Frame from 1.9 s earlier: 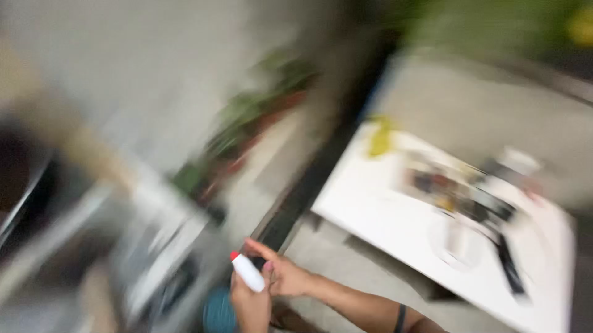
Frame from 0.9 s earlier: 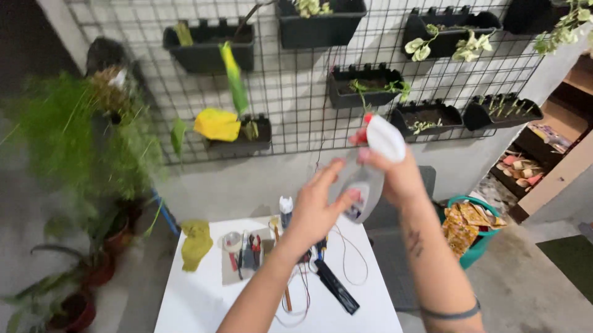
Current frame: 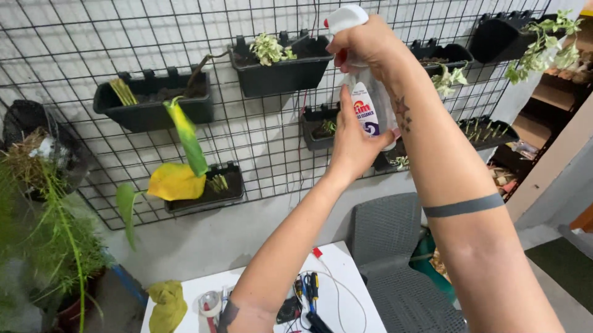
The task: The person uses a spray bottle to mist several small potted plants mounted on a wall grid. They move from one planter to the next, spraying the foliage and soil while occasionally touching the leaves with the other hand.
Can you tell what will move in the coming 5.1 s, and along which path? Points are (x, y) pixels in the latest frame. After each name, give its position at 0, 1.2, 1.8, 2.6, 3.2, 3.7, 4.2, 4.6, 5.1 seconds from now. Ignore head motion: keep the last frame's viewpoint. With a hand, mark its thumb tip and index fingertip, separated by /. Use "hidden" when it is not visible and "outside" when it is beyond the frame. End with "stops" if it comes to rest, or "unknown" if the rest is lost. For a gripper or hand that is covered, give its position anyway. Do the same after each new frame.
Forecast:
clear spray bottle with white and red trigger head: (363, 85) (376, 55) (376, 64) (370, 64) (363, 62) (352, 49) (312, 46) (304, 51) (304, 51)
left hand: (396, 132)/(341, 85) (406, 98)/(361, 57) (405, 100)/(356, 52) (316, 86)/(310, 70) (261, 49)/(255, 32) (269, 26)/(250, 14) (231, 6)/(220, 8) (227, 6)/(222, 9) (234, 6)/(234, 11)
right hand: (329, 49)/(335, 45) (340, 34)/(343, 24) (343, 41)/(346, 34) (335, 43)/(335, 32) (331, 47)/(333, 30) (316, 32)/(315, 11) (280, 33)/(279, 20) (275, 41)/(272, 30) (269, 38)/(272, 34)

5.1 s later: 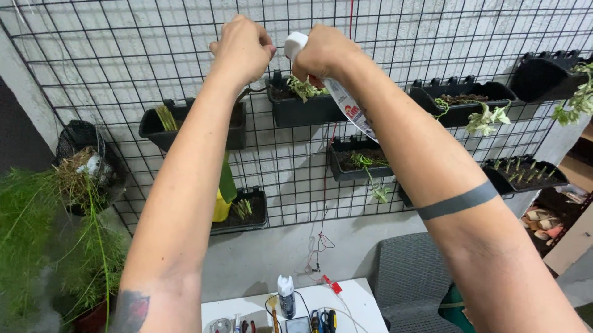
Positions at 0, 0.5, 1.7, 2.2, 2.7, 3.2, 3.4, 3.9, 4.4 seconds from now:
clear spray bottle with white and red trigger head: (339, 93) (337, 89) (365, 79) (393, 82) (409, 83) (413, 88) (409, 91) (390, 100) (391, 102)
left hand: (273, 47)/(273, 52) (272, 49)/(270, 54) (288, 52)/(288, 58) (312, 66)/(302, 63) (319, 74)/(308, 62) (320, 76)/(310, 63) (325, 102)/(309, 63) (300, 86)/(307, 70) (294, 76)/(302, 70)
right hand: (305, 79)/(308, 75) (301, 76)/(303, 70) (336, 65)/(339, 61) (366, 68)/(366, 66) (378, 75)/(385, 76) (385, 79)/(388, 79) (379, 82)/(381, 74) (364, 86)/(363, 70) (362, 89)/(364, 71)

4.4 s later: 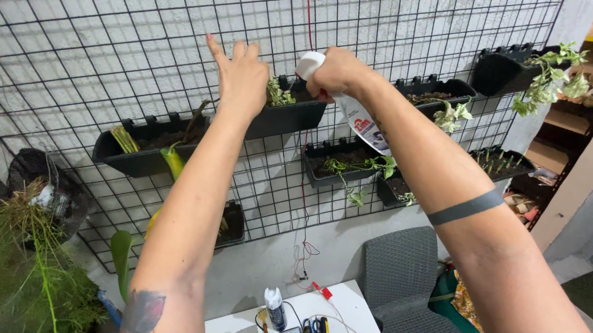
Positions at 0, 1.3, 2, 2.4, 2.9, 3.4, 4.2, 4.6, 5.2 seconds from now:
clear spray bottle with white and red trigger head: (349, 106) (292, 108) (278, 112) (275, 110) (286, 96) (341, 88) (353, 94) (362, 96) (366, 93)
left hand: (254, 86)/(261, 79) (215, 95)/(212, 96) (214, 96)/(213, 98) (207, 95)/(210, 97) (219, 92)/(215, 93) (265, 79)/(250, 89) (265, 92)/(247, 96) (274, 93)/(258, 89) (286, 85)/(269, 77)
right hand: (320, 95)/(321, 76) (263, 97)/(260, 89) (246, 97)/(249, 95) (245, 89)/(247, 87) (255, 78)/(254, 71) (309, 76)/(309, 66) (328, 86)/(320, 69) (334, 88)/(330, 79) (340, 84)/(334, 61)

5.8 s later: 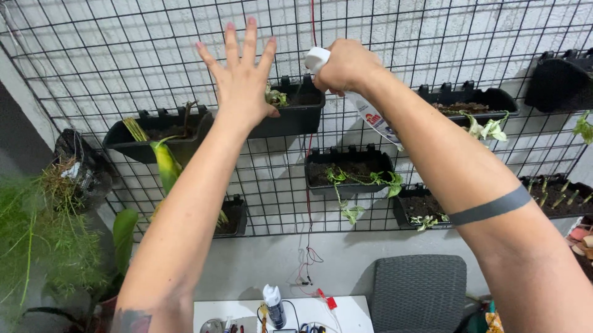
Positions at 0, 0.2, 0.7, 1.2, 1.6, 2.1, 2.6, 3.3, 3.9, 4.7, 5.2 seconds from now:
clear spray bottle with white and red trigger head: (359, 104) (364, 104) (369, 104) (375, 102) (354, 109) (340, 124) (332, 126) (326, 126) (334, 128) (339, 127) (333, 127)
left hand: (278, 116)/(273, 38) (282, 115)/(280, 41) (276, 109)/(268, 42) (272, 110)/(256, 72) (270, 109)/(259, 81) (255, 144)/(247, 108) (261, 146)/(247, 105) stops
right hand: (324, 87)/(327, 75) (330, 91)/(332, 81) (333, 98)/(336, 85) (340, 97)/(345, 95) (317, 98)/(321, 79) (299, 106)/(311, 107) (291, 107)/(295, 99) (286, 108)/(292, 103) (294, 109)/(292, 97) (301, 109)/(307, 90) (296, 109)/(301, 100)

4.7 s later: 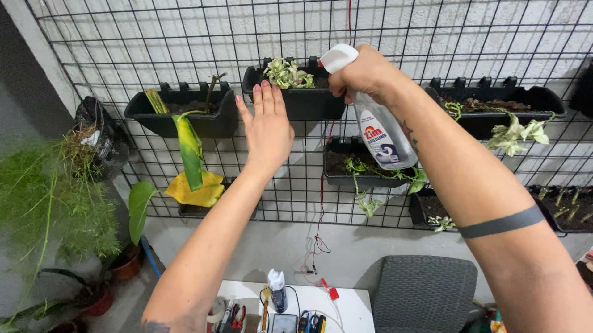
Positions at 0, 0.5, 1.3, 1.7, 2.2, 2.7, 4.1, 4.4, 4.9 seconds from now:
clear spray bottle with white and red trigger head: (371, 113) (364, 112) (356, 91) (366, 79) (388, 78) (386, 81) (300, 74) (297, 79) (310, 76)
left hand: (287, 126)/(275, 86) (287, 127)/(275, 87) (283, 125)/(275, 87) (283, 123)/(275, 86) (285, 125)/(275, 86) (284, 123)/(275, 87) (253, 94)/(245, 66) (246, 94)/(242, 67) (252, 96)/(242, 67)
right hand: (333, 91)/(341, 71) (327, 91)/(334, 82) (314, 73)/(323, 53) (319, 65)/(313, 58) (349, 67)/(351, 69) (348, 72)/(349, 70) (275, 74)/(277, 72) (273, 78)/(272, 69) (272, 71)/(270, 60)

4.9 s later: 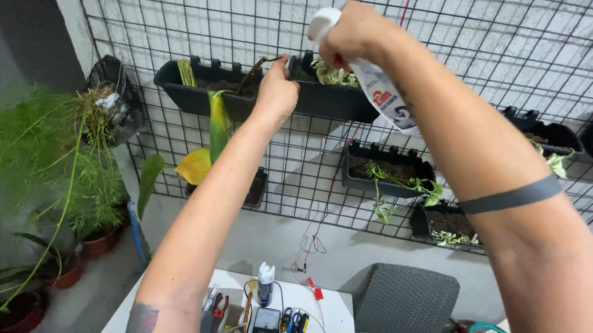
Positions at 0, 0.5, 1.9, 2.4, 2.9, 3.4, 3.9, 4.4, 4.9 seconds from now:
clear spray bottle with white and red trigger head: (369, 76) (420, 101) (438, 108) (454, 109) (461, 116) (456, 125) (451, 118) (442, 121) (438, 128)
left hand: (293, 86)/(286, 55) (336, 92)/(319, 59) (330, 81)/(345, 61) (342, 95)/(355, 79) (348, 89)/(358, 71) (347, 90)/(354, 76) (348, 90)/(349, 67) (350, 87)/(350, 65) (352, 87)/(346, 76)
right hand: (333, 63)/(330, 52) (387, 82)/(391, 72) (410, 85)/(414, 61) (421, 91)/(422, 88) (427, 95)/(430, 87) (420, 103)/(424, 95) (410, 106)/(416, 90) (401, 96)/(408, 81) (403, 97)/(413, 77)

